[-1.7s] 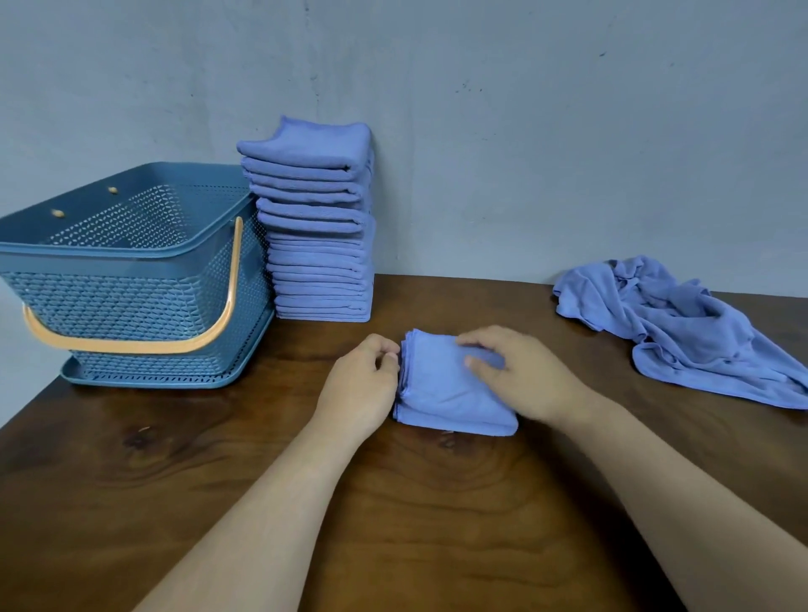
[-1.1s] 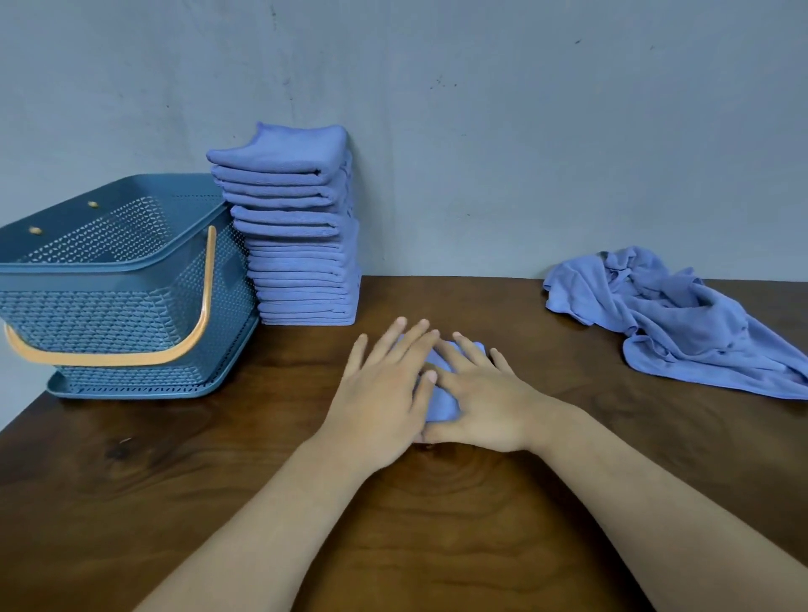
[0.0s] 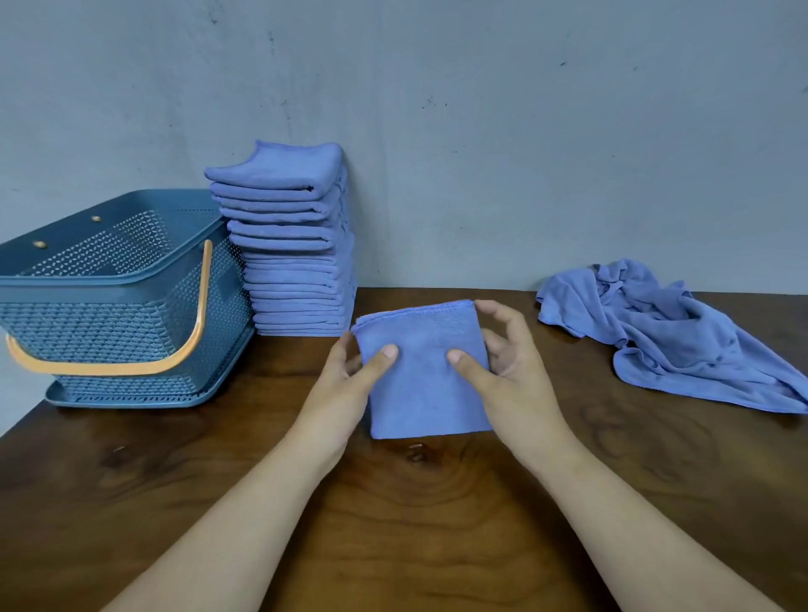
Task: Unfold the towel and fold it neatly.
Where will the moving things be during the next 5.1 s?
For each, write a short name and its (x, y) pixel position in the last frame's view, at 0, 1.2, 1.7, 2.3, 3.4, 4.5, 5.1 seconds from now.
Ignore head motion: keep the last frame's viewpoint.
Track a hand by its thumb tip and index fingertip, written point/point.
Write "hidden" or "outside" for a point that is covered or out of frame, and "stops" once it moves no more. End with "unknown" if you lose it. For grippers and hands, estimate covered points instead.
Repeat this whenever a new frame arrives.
blue towel: (424, 370) (250, 73) (277, 150) stops
blue towel: (701, 351) (701, 351) hidden hidden (678, 390) (533, 471) (529, 515)
left hand: (398, 346)/(375, 328) (193, 288)/(201, 271) (265, 304)/(265, 287) (311, 320)/(321, 308) (481, 404)/(480, 383) (452, 457)/(471, 405) (439, 398)/(439, 377)
right hand: (452, 353)/(472, 313) (273, 87)/(306, 4) (302, 154)/(308, 151) (362, 140)/(361, 152) (546, 406)/(529, 360) (559, 402)/(556, 409) (539, 426)/(525, 398)

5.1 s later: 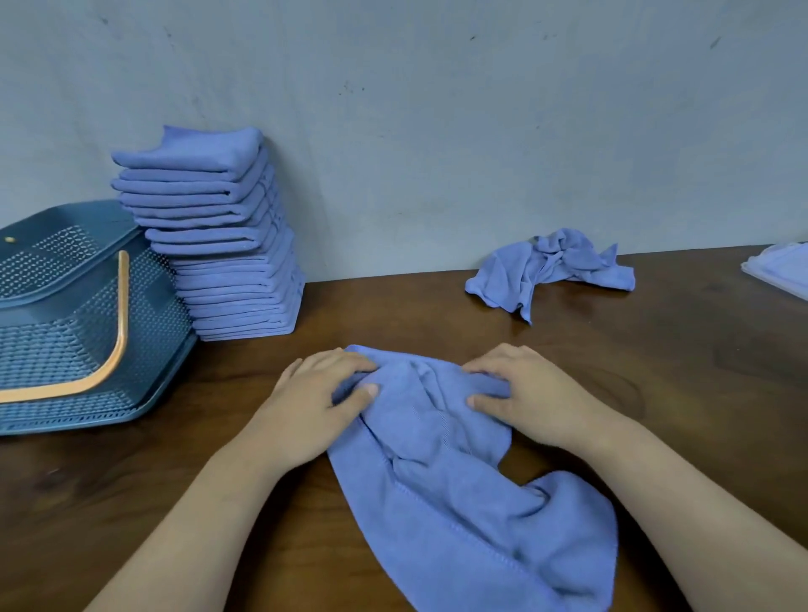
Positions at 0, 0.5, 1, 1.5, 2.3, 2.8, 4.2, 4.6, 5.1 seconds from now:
blue towel: (461, 486) (443, 397) (417, 407) (369, 492) (380, 439) (387, 450) (423, 384) (422, 384) (429, 447)
left hand: (373, 384)/(375, 363) (348, 397)/(361, 361) (331, 371)/(337, 362) (330, 367)/(339, 358) (342, 381)/(346, 368) (322, 367)/(315, 357) (371, 318)/(372, 300) (347, 316)/(346, 301) (339, 392)/(345, 383)
right hand: (475, 400)/(462, 374) (454, 209)/(444, 211) (435, 316)/(422, 317) (449, 506)/(452, 519) (456, 395)/(466, 403) (436, 328)/(454, 343) (487, 282)/(475, 259) (477, 280)/(476, 278) (497, 367)/(492, 355)

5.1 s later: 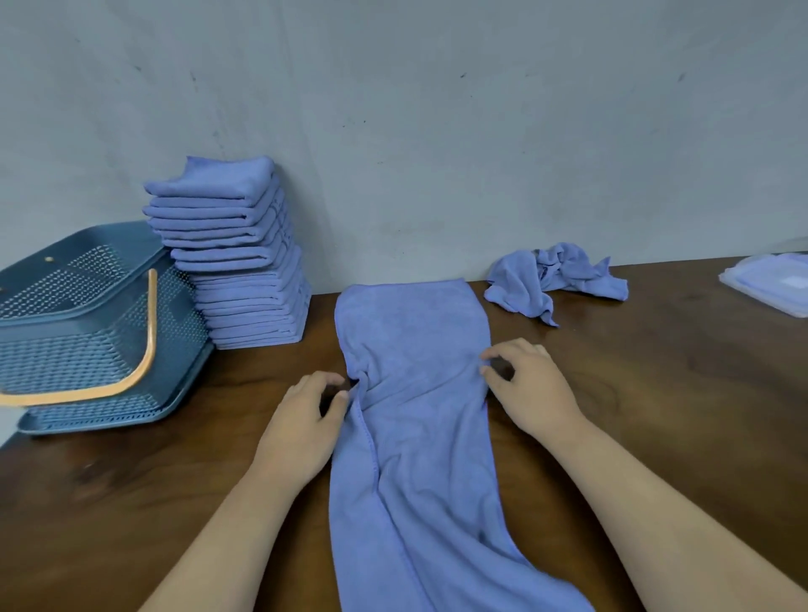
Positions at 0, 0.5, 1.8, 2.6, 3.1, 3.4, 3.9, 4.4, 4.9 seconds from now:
blue towel: (419, 435) (430, 490) (428, 457) (416, 368) (415, 403) (419, 466) (428, 465) (424, 460) (427, 458)
left hand: (344, 394)/(348, 386) (382, 583)/(421, 568) (254, 503)/(270, 538) (332, 272)/(332, 286) (395, 365)/(387, 334) (400, 441)/(390, 389) (362, 383)/(353, 351) (322, 366)/(331, 347) (334, 382)/(331, 385)
right hand: (486, 371)/(482, 361) (518, 526)/(511, 526) (601, 423)/(576, 413) (469, 252)/(473, 250) (423, 356)/(422, 325) (436, 433)/(431, 383) (464, 376)/(458, 346) (495, 369)/(483, 359) (492, 376)/(498, 375)

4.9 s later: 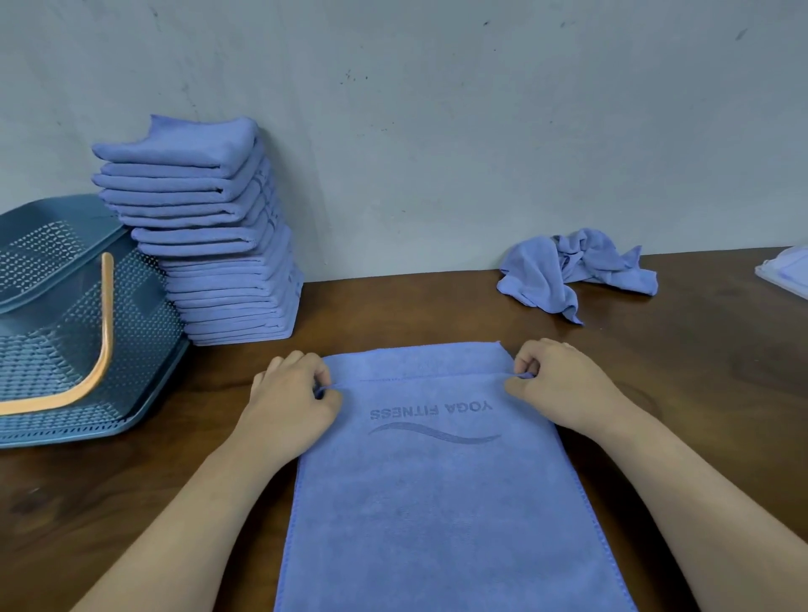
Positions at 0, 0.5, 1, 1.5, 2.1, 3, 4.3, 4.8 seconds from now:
blue towel: (438, 480) (432, 465) (432, 466) (434, 470) (428, 479) (422, 496) (434, 481) (430, 490)
left hand: (329, 388)/(327, 392) (314, 360)/(316, 343) (327, 379)/(336, 355) (333, 376)/(335, 347) (385, 407)/(381, 361) (371, 533)/(370, 446) (386, 408)/(350, 357) (430, 528)/(424, 461)
right hand: (513, 383)/(520, 382) (502, 342)/(499, 341) (507, 362)/(486, 349) (510, 362)/(492, 345) (413, 452)/(402, 389) (474, 548)/(468, 443) (476, 394)/(476, 347) (459, 548)/(438, 474)

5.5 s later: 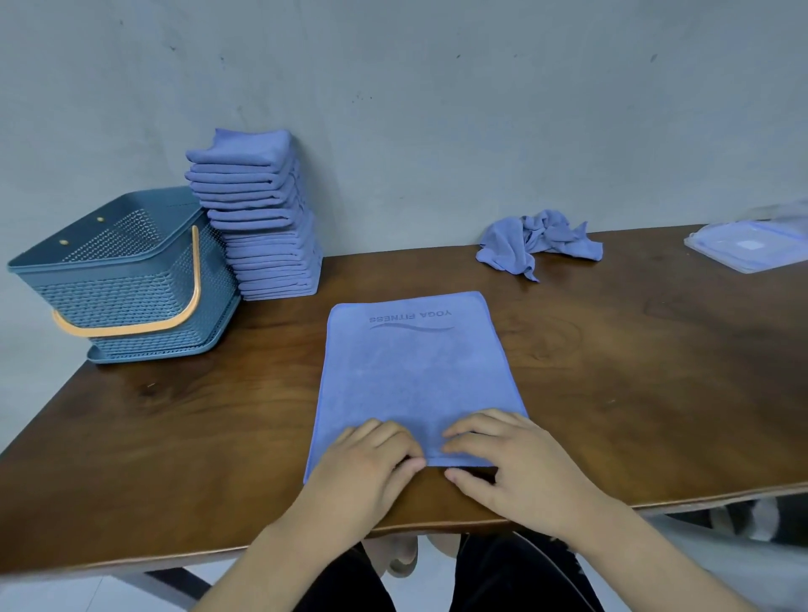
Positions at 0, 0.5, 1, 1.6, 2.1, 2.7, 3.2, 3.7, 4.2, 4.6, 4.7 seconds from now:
blue towel: (414, 381) (415, 377) (416, 370) (412, 327) (413, 333) (412, 334) (402, 329) (412, 329) (421, 330) stops
left hand: (423, 455)/(418, 460) (387, 458)/(382, 454) (318, 447)/(327, 429) (330, 285)/(326, 279) (337, 317)/(348, 315) (335, 320)/(346, 305) (360, 298)/(368, 279) (400, 337)/(376, 299) (418, 332)/(414, 302) (425, 347)/(418, 307) (425, 346)/(418, 307)
right hand: (448, 471)/(442, 452) (512, 446)/(497, 432) (534, 411)/(520, 407) (481, 276)/(478, 269) (482, 300)/(468, 291) (480, 296)/(472, 284) (428, 306)/(425, 286) (436, 331)/(439, 292) (446, 303)/(448, 296) (450, 290)/(446, 284) (452, 289)/(448, 278)

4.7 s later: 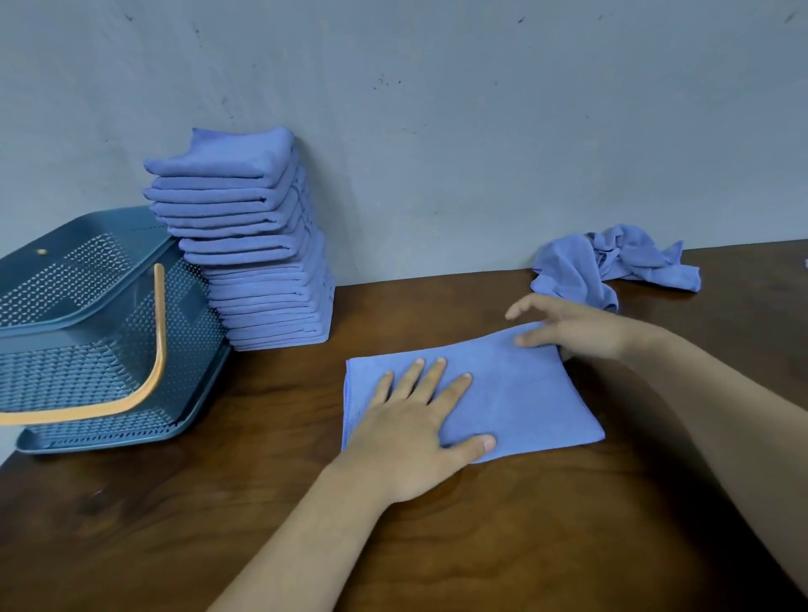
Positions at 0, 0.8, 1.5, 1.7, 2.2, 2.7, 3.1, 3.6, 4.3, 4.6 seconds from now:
blue towel: (477, 397) (475, 393) (396, 414) (391, 416) (393, 416) (390, 412) (393, 412) (392, 411) (402, 408) (403, 406)
left hand: (489, 436)/(470, 367) (489, 436)/(470, 367) (339, 401)/(344, 381) (344, 404)/(345, 378) (335, 400)/(344, 375) (358, 403)/(341, 368) (364, 364)/(355, 370) (349, 363)/(345, 371) (389, 397)/(357, 356) (387, 394)/(355, 355)
right hand: (514, 339)/(507, 322) (526, 371)/(518, 333) (390, 394)/(381, 329) (383, 403)/(374, 338) (364, 368)/(358, 333) (388, 440)/(387, 376) (382, 447)/(381, 372) (385, 442)/(387, 373) (428, 378)/(428, 349) (427, 369)/(436, 378)

